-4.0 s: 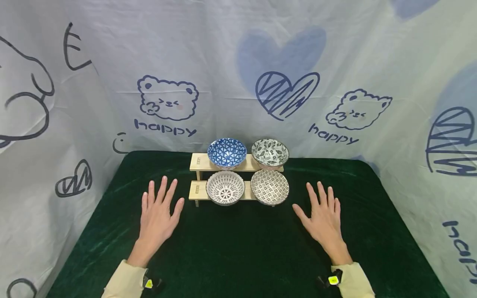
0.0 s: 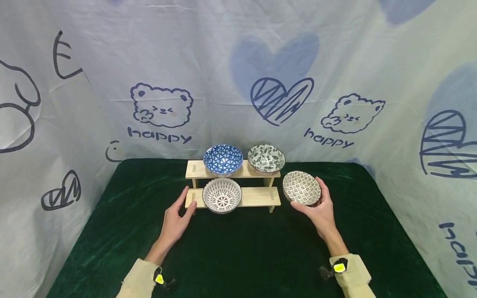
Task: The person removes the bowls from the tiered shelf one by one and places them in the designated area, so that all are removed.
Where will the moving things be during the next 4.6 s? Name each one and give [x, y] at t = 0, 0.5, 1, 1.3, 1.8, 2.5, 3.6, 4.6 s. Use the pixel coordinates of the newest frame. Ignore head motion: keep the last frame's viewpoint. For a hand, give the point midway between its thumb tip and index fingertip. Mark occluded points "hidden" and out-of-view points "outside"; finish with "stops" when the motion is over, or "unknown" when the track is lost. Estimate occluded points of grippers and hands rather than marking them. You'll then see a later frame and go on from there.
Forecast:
brown lattice patterned bowl: [302, 189] [303, 183] [302, 179] stops
right hand: [300, 187] [301, 182] [301, 178] [300, 175] [300, 175] [300, 176] [307, 186] [269, 196]

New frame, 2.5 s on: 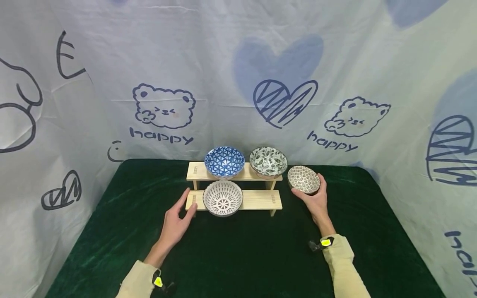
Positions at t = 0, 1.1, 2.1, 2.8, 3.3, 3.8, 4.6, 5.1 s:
right hand: [302, 179] [309, 189] [271, 199] [242, 200] [232, 196] stops

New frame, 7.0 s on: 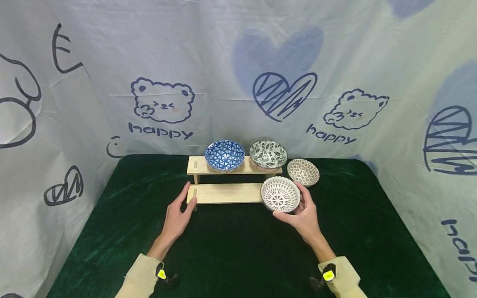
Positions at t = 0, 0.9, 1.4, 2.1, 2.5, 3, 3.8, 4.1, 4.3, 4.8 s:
white bowl with radial pattern: [281, 195] [315, 180] [331, 174] [339, 172] stops
right hand: [281, 194] [313, 181] [327, 174] [335, 171] [334, 173] [333, 175] [334, 175] [335, 175] [339, 173] [329, 166]

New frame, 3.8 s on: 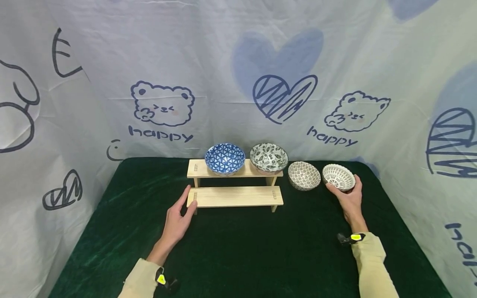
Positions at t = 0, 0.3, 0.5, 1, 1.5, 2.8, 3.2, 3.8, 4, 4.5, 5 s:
green floral bowl: [269, 157] [269, 157] [269, 157] [269, 157] [269, 157] [269, 157] [269, 157] [269, 159] [271, 160] [277, 162] [286, 169]
right hand: [335, 177] [337, 177] [340, 175] [330, 168] [291, 169] [272, 158] [272, 158] [271, 159] [273, 161] [279, 163] [286, 169]

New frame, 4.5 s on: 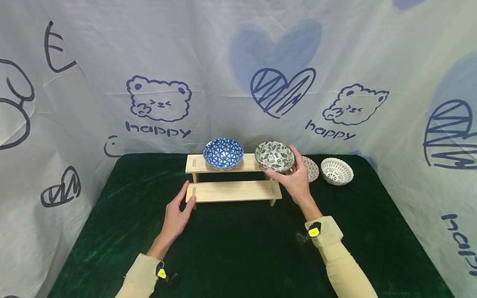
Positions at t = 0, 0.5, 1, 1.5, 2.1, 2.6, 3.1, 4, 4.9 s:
green floral bowl: [275, 156] [284, 163] [294, 171] [306, 185] [310, 199] [311, 202] stops
right hand: [277, 158] [284, 164] [294, 171] [305, 184] [309, 198] [310, 201] [310, 200] [312, 185] [263, 169]

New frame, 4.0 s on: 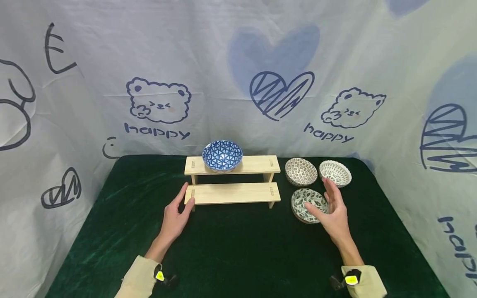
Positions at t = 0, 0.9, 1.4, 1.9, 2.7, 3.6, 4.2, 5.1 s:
blue patterned bowl: [222, 156] [222, 156] [222, 156] [222, 156] [223, 155] [225, 155] [250, 166] [316, 188]
right hand: [311, 187] [262, 171] [248, 160] [238, 158] [228, 156] [227, 155] [250, 166] [316, 185]

